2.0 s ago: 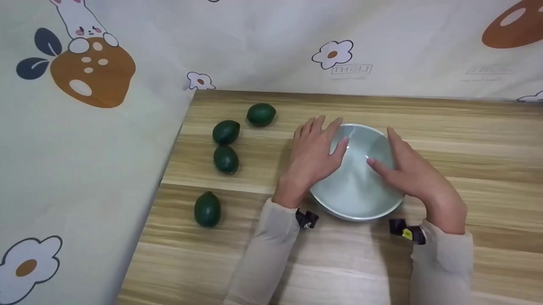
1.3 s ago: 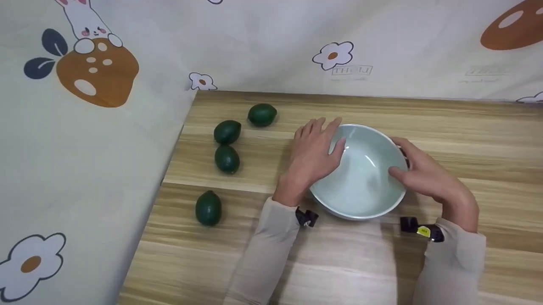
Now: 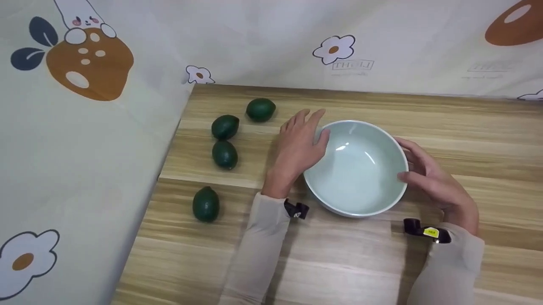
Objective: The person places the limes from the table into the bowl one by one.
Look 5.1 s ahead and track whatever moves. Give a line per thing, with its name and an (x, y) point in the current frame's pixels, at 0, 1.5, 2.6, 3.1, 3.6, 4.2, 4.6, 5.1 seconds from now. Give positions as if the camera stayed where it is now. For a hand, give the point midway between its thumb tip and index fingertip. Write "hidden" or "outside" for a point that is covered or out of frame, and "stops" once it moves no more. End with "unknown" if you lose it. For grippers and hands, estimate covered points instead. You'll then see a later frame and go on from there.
left hand: (325, 122) (284, 107) (270, 109) (267, 111) (265, 112) (264, 109) (268, 109) (274, 112)

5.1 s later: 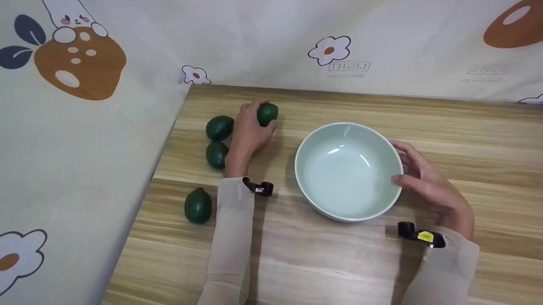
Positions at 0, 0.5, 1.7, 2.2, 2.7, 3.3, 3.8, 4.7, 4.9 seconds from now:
dark green lime: (265, 114) (269, 113) (272, 112) (276, 113) (282, 114) (291, 116) (294, 115) (308, 118) (312, 119)
left hand: (269, 113) (274, 112) (277, 112) (281, 113) (287, 115) (295, 116) (298, 115) (312, 118) (316, 120)

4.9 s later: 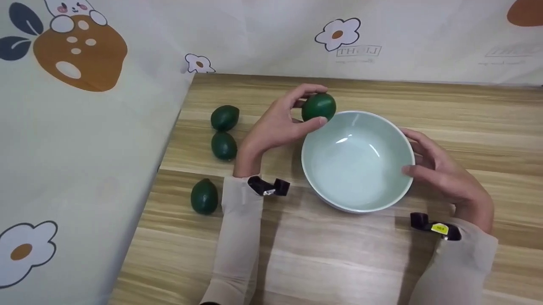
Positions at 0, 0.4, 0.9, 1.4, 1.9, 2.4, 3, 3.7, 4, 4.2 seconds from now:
dark green lime: (319, 108) (328, 112) (336, 116) (349, 126) (352, 131) (348, 132) (349, 135) (350, 142) (349, 145) (343, 150)
left hand: (323, 108) (334, 113) (342, 118) (356, 127) (360, 134) (357, 135) (357, 139) (355, 147) stops

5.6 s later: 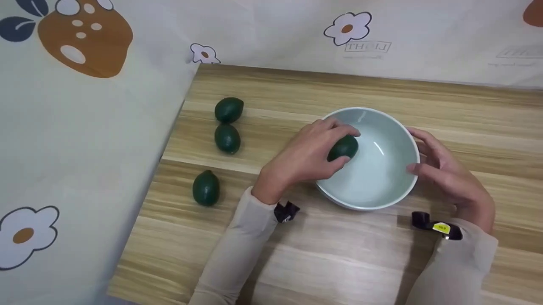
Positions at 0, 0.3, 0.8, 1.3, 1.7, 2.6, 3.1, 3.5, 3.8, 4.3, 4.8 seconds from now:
left hand: (351, 149) (344, 152) (314, 151) (287, 151) (266, 153) (233, 174) (221, 183) (219, 186) (218, 188) (214, 188) (213, 188)

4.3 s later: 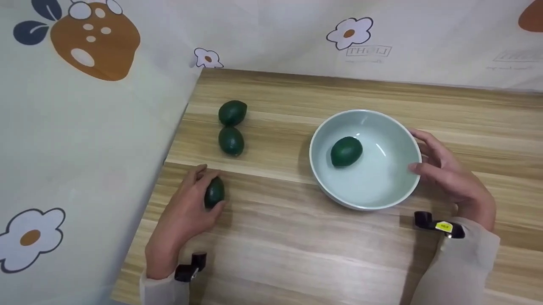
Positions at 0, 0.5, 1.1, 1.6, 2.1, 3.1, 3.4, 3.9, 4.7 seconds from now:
dark green lime: (212, 191) (214, 190) (215, 191) (214, 193) (213, 193) (210, 193) (212, 192) (215, 187) (225, 172)
left hand: (219, 190) (218, 189) (218, 193) (219, 194) (222, 197) (219, 196) (218, 194) (223, 188) (232, 174)

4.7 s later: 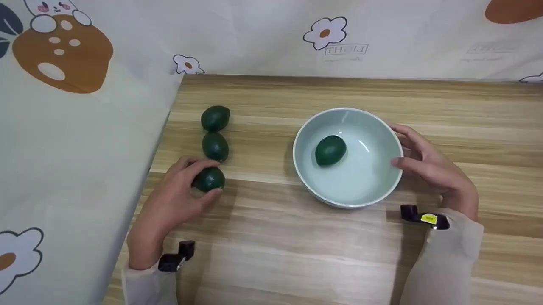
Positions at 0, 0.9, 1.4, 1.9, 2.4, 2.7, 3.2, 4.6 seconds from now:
dark green lime: (208, 179) (217, 160) (225, 154) (235, 146) (240, 141) (252, 136) (262, 130) (283, 129)
left hand: (217, 180) (226, 164) (233, 157) (243, 148) (248, 144) (259, 138) (270, 134) (290, 132)

